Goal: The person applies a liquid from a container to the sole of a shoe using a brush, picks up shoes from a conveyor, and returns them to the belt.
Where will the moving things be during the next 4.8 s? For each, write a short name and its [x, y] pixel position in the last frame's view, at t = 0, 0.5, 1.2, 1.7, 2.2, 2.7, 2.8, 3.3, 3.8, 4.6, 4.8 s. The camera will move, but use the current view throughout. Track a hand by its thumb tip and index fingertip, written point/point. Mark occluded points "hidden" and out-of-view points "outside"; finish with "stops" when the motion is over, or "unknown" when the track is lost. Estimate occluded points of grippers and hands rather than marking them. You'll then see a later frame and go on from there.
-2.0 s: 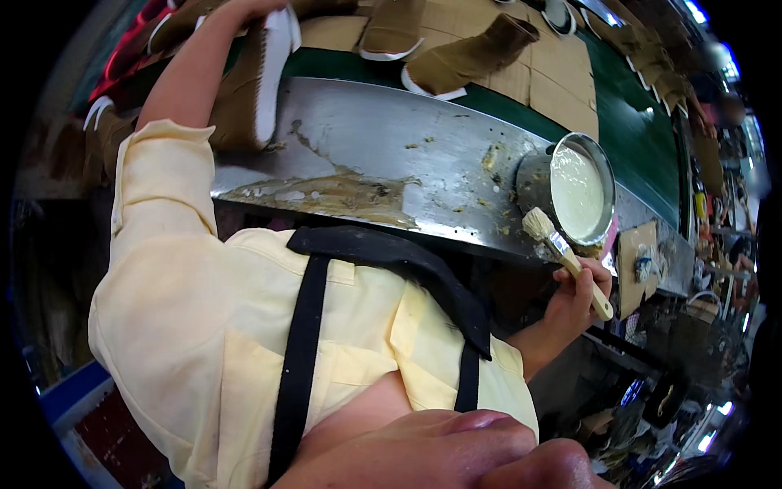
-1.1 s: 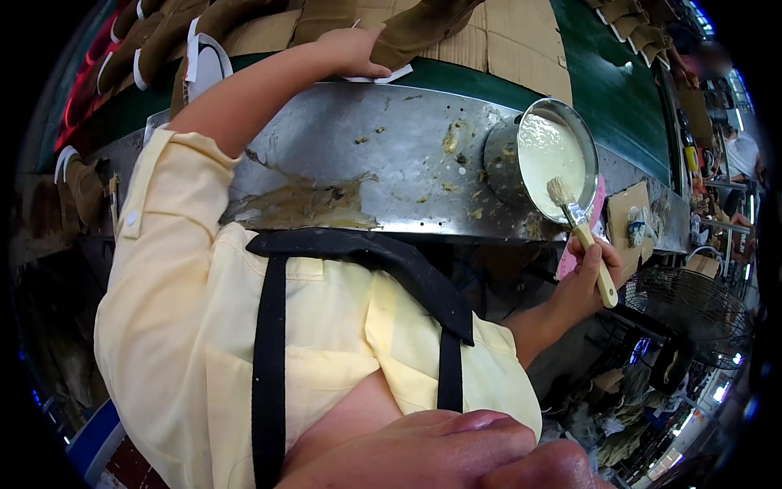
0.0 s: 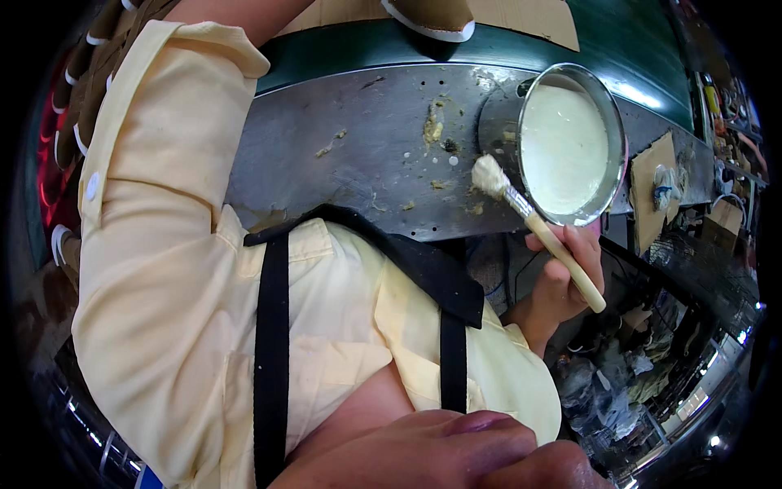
wooden-handled glue brush: [538, 227] [482, 202] [487, 207] [517, 229] [597, 196] [627, 198] [635, 200] [473, 304] [536, 230] [515, 321] [508, 284]
brown boot with white trim: [430, 15] [239, 54] [203, 381] [264, 368] [309, 330] [324, 320] [320, 321] [289, 343] [290, 343] [288, 326] [282, 304]
left hand: outside outside [58, 299]/[73, 172] [215, 298]/[269, 162] [222, 223]/[336, 150] [254, 206]/[354, 149] [259, 218]/[358, 158] [247, 298]/[348, 155] [246, 311]/[345, 152] [205, 238]/[339, 141] [167, 151]/[311, 89]
right hand: [544, 276]/[562, 229] [481, 204]/[494, 196] [471, 195]/[479, 189] [518, 225]/[526, 217] [613, 194]/[602, 183] [662, 211]/[640, 193] [674, 223]/[651, 200] [579, 349]/[525, 303] [656, 282]/[590, 236] [576, 376]/[553, 330] [560, 343]/[551, 283]

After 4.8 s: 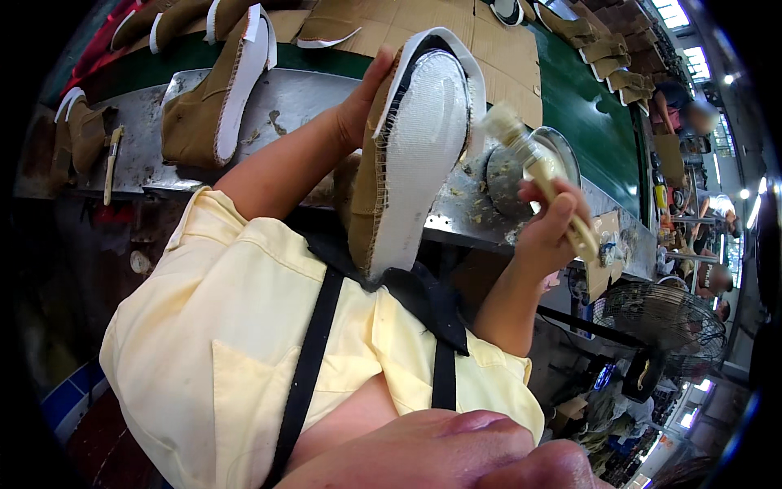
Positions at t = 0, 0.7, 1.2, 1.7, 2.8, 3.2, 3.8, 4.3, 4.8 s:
wooden-handled glue brush: [540, 177] [488, 212] [525, 201] [553, 149] [539, 122] [525, 104] [536, 164] [554, 149] [526, 113]
brown boot with white trim: [407, 156] [408, 158] [410, 158] [421, 173] [424, 172] [411, 164] [414, 168] [416, 169] [418, 174]
left hand: [378, 44]/[452, 78] [383, 47]/[446, 76] [399, 52]/[454, 81] [430, 63]/[476, 103] [421, 109]/[460, 128] [394, 98]/[450, 113] [397, 124]/[445, 136] [393, 119]/[440, 140] [410, 136]/[456, 131]
right hand: [573, 201]/[559, 183] [487, 234]/[488, 224] [520, 216]/[521, 207] [568, 162]/[561, 148] [556, 135]/[552, 123] [532, 100]/[530, 98] [567, 172]/[555, 163] [581, 169]/[570, 154] [540, 124]/[533, 112]

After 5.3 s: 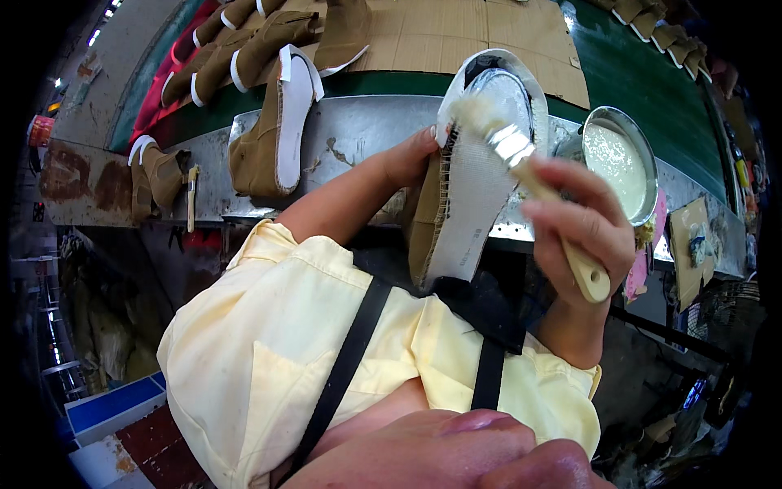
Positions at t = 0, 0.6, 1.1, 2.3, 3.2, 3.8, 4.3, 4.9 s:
wooden-handled glue brush: [533, 181] [539, 111] [585, 176] [591, 230] [594, 215] [588, 199] [588, 195] [588, 233]
brown boot with white trim: [467, 177] [468, 177] [466, 175] [410, 5] [373, 21] stops
brown boot with white trim: [343, 34] [343, 34] [343, 34] [343, 34] [343, 34] [323, 22] [326, 11] outside
left hand: [443, 135]/[482, 135] [437, 142]/[495, 136] [438, 140]/[494, 129] outside/[381, 10] outside outside outside outside
right hand: [535, 214]/[528, 201] [541, 137]/[535, 122] [592, 188]/[589, 173] [604, 250]/[602, 236] [608, 228]/[605, 214] [602, 211]/[599, 201] [599, 205]/[597, 196] [602, 247]/[599, 233]

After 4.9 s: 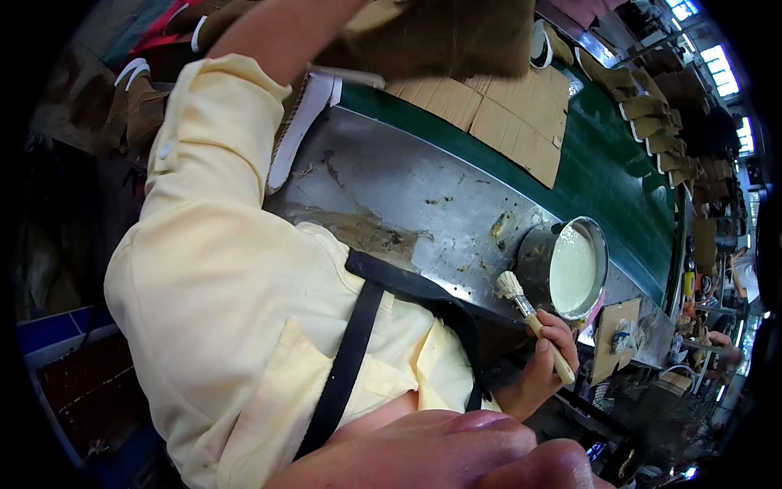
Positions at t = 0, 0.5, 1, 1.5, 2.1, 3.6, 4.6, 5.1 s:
wooden-handled glue brush: [535, 325] [518, 362] [509, 350] [516, 352] [524, 353] [537, 338] stops
brown boot with white trim: [301, 125] [301, 125] [301, 125] [276, 142] [241, 155] stops
brown boot with white trim: [440, 37] [427, 175] [364, 183] [364, 183] [371, 178] [349, 188] stops
left hand: outside [497, 104]/[479, 121] [385, 92]/[380, 65] [321, 85]/[317, 43] [398, 116]/[372, 95] [340, 101]/[356, 98] [332, 88]/[367, 78] [315, 47]/[341, 69]
right hand: [543, 340]/[544, 328] [525, 377]/[529, 362] [517, 367]/[521, 352] [524, 368]/[526, 354] [532, 369]/[534, 354] [549, 355]/[549, 340] stops

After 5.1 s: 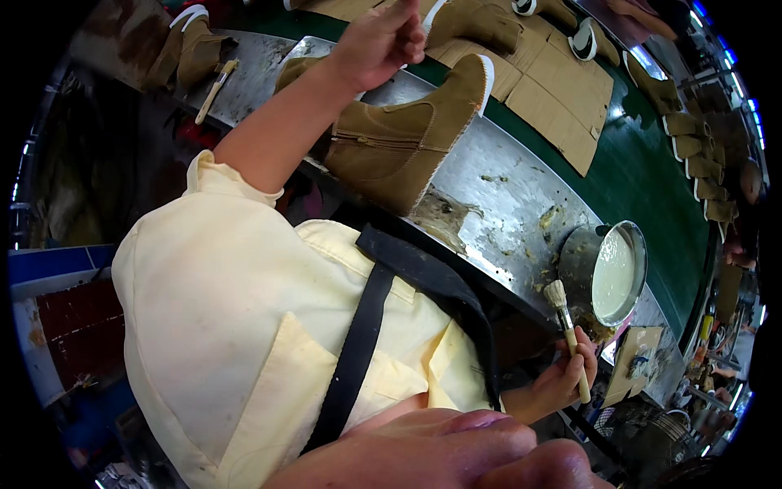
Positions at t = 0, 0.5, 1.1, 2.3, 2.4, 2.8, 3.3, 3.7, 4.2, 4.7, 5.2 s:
left hand: outside/[419, 24] [415, 65]/[423, 63] [426, 61]/[436, 56] [420, 96]/[393, 90] [428, 95]/[399, 97] [384, 43]/[369, 92] [388, 45]/[382, 83] [391, 46]/[385, 89] [408, 61]/[392, 91] [414, 78]/[409, 132] [399, 88]/[395, 126]

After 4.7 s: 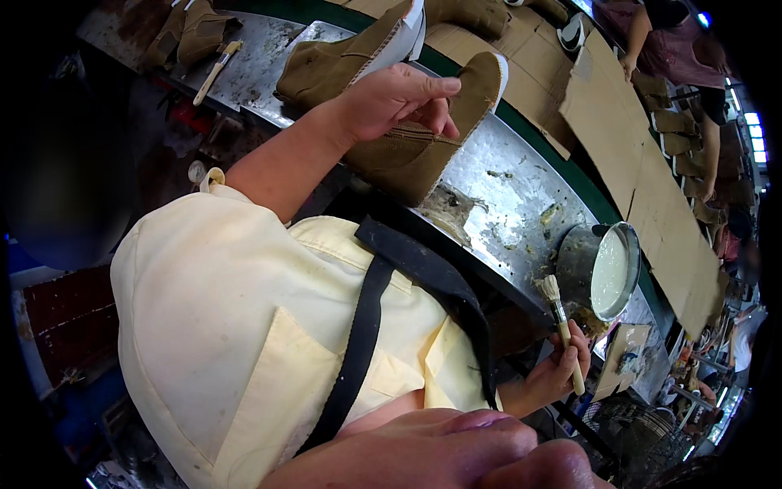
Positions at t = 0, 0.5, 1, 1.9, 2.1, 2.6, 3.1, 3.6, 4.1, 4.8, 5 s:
wooden-handled glue brush: [563, 331] [562, 331] [561, 330] [608, 330] [605, 337] [605, 337] [603, 331] [609, 320] [607, 309] [598, 323] [597, 323]
brown boot with white trim: [419, 144] [419, 144] [419, 144] [414, 130] [417, 129] [467, 149] [473, 148] [481, 135] [444, 136] [424, 137] [421, 138]
left hand: [439, 70]/[430, 123] [423, 79]/[418, 116] [448, 96]/[452, 96] [467, 118]/[449, 98] [389, 139]/[410, 97] [476, 153]/[480, 118] [465, 148]/[474, 120] [496, 181]/[520, 144] [398, 122]/[418, 97] [419, 137]/[430, 96] [431, 142]/[448, 101]
right hand: [575, 348]/[575, 336] [574, 347]/[573, 335] [572, 347]/[573, 335] [616, 354]/[617, 336] [615, 361]/[616, 343] [616, 360]/[616, 344] [615, 355]/[614, 338] [623, 342]/[620, 325] [621, 336]/[622, 319] [612, 350]/[612, 330] [612, 351]/[612, 330]

